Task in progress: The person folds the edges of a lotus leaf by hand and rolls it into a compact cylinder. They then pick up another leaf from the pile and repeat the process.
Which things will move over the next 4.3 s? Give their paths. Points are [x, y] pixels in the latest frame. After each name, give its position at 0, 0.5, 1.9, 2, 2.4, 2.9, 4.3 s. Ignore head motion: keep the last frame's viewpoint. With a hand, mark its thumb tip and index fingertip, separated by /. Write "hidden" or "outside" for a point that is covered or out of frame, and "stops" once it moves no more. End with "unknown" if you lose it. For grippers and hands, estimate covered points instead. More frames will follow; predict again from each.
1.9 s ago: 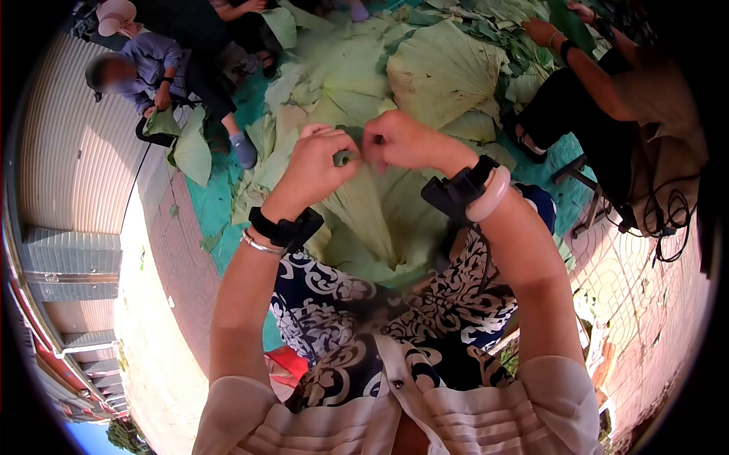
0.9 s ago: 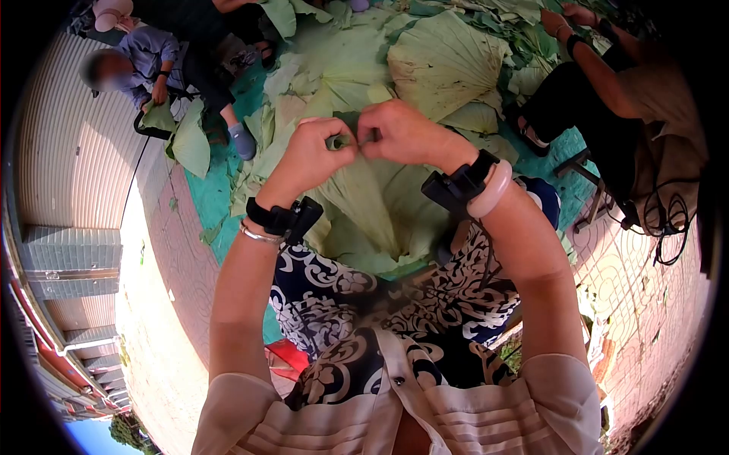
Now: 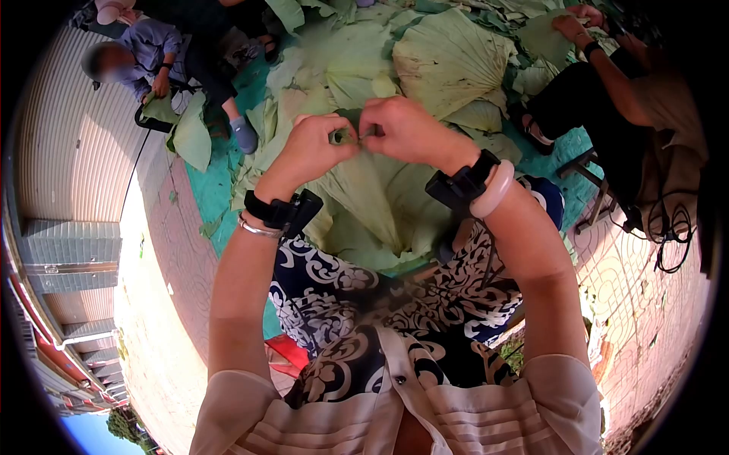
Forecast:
left hand: [349, 148]/[344, 142] [352, 147]/[346, 142] [356, 164]/[354, 155] [357, 164]/[355, 154] [351, 164]/[349, 151] [348, 154]/[346, 148] [354, 161]/[348, 150]
right hand: [370, 146]/[367, 134] [371, 154]/[367, 144] [373, 165]/[369, 155] [373, 166]/[369, 156] [369, 165]/[365, 154] [368, 157]/[364, 149] [369, 151]/[367, 143]

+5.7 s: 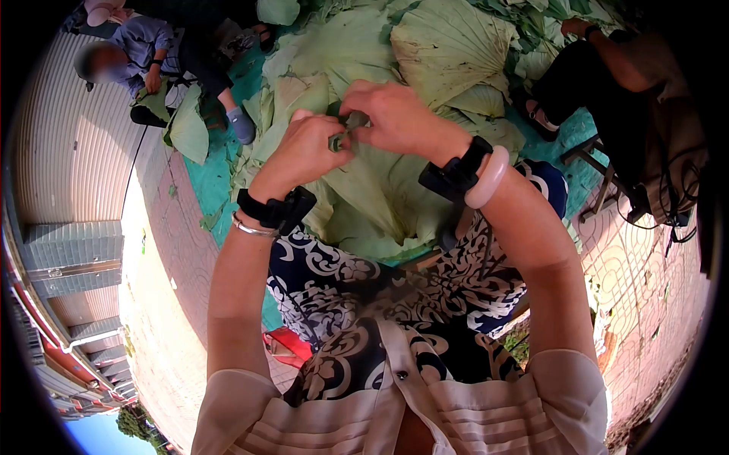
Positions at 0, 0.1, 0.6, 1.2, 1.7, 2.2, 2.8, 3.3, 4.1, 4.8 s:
large green lotus leaf: [367, 176] [366, 174] [362, 175] [349, 180] [330, 181] [309, 170] [310, 174] [316, 184] stops
left hand: [349, 156]/[339, 148] [345, 156]/[336, 148] [336, 152]/[331, 145] [328, 161]/[324, 154] [314, 161]/[312, 159] [309, 154]/[310, 148] [310, 154]/[310, 153] [316, 171]/[316, 164] stops
right hand: [355, 129]/[347, 111] [352, 114]/[339, 91] [350, 148]/[331, 124] [340, 155]/[338, 152] [324, 158]/[326, 153] [320, 150]/[317, 147] [325, 153]/[319, 148] [329, 169]/[326, 164] stops

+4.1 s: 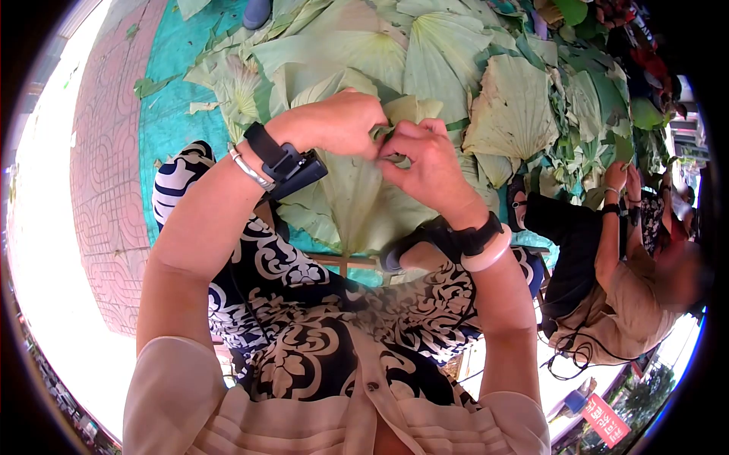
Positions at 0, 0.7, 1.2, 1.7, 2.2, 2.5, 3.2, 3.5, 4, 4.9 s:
large green lotus leaf: [355, 171] [355, 169] [356, 165] [367, 162] [371, 163] [371, 164] [370, 165] [368, 163] [368, 166] [365, 169]
left hand: [371, 155]/[367, 139] [370, 156]/[369, 140] [365, 156]/[362, 142] [357, 145]/[354, 132] [359, 139]/[355, 127] [367, 139]/[358, 124] [365, 138]/[360, 130] [368, 140]/[366, 132] [365, 148]/[360, 143] [359, 157]/[358, 145]
right hand: [387, 164]/[389, 158] [389, 162]/[394, 158] [392, 153]/[390, 123] [379, 152]/[379, 131] [380, 144]/[383, 138] [383, 146]/[385, 144] [383, 136]/[382, 135] [386, 143]/[390, 139] [386, 157]/[387, 150] [385, 156]/[385, 151]

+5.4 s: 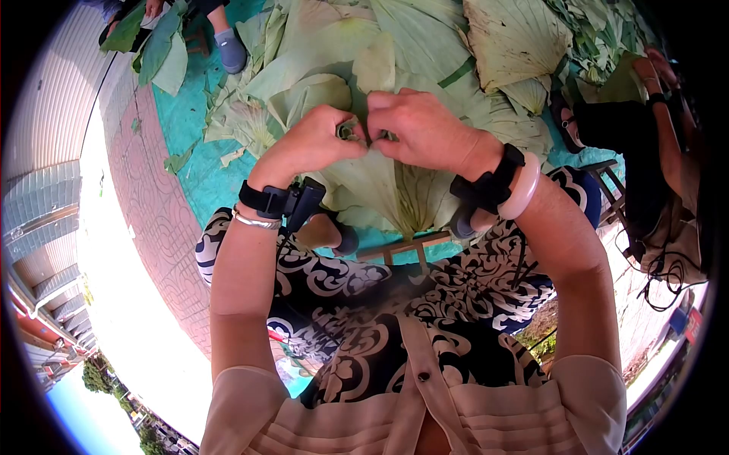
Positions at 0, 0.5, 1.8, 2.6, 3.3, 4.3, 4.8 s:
left hand: [362, 149]/[357, 141] [361, 158]/[357, 147] [361, 154]/[359, 144] [363, 166]/[360, 148] [365, 168]/[364, 155] [361, 155]/[358, 147] [366, 147]/[361, 140]
right hand: [384, 141]/[381, 137] [386, 157]/[376, 146] [380, 152]/[378, 148] [384, 158]/[383, 153] [388, 167]/[384, 158] [389, 160]/[386, 153] [394, 160]/[389, 151]

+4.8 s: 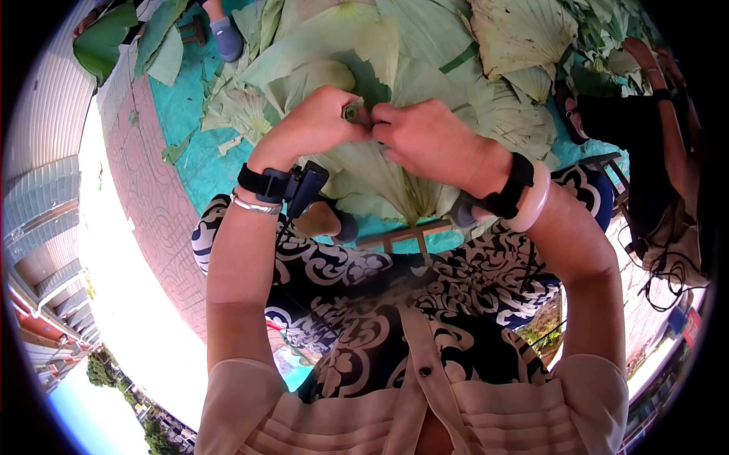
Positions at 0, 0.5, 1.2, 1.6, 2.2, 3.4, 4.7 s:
large green lotus leaf: [371, 150] [372, 149] [371, 149] [375, 149] [374, 152] [378, 127] [387, 130]
left hand: [363, 135]/[358, 127] [362, 135]/[358, 128] [360, 135]/[352, 128] [364, 138]/[357, 128] [367, 143]/[360, 120] [361, 138]/[367, 116] [372, 151]/[372, 145]
right hand: [393, 148]/[387, 139] [391, 144]/[388, 143] [391, 149]/[391, 146] [400, 154]/[399, 151] [396, 158]/[396, 153] [392, 150]/[396, 141] [390, 141]/[394, 138]

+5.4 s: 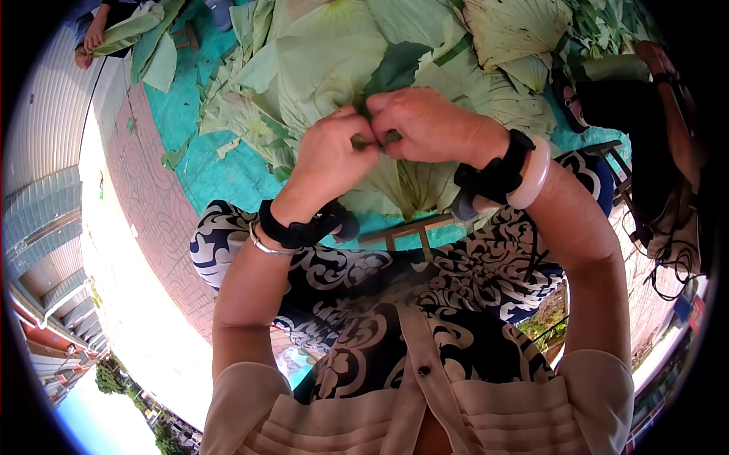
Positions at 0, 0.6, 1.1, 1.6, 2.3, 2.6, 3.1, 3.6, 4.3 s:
left hand: [367, 148]/[366, 139] [371, 157]/[371, 147] [372, 153]/[370, 145] [370, 151]/[370, 141] [371, 149]/[369, 141] [367, 147]/[365, 138] [364, 143]/[362, 133] [373, 167]/[376, 146] [349, 155]/[342, 147]
right hand: [393, 144]/[392, 141] [392, 150]/[391, 143] [397, 151]/[395, 140] [389, 149]/[389, 146] [395, 156]/[392, 144] [400, 150]/[397, 145] [409, 147]/[406, 138] [401, 149]/[400, 137] [409, 118]/[410, 106]

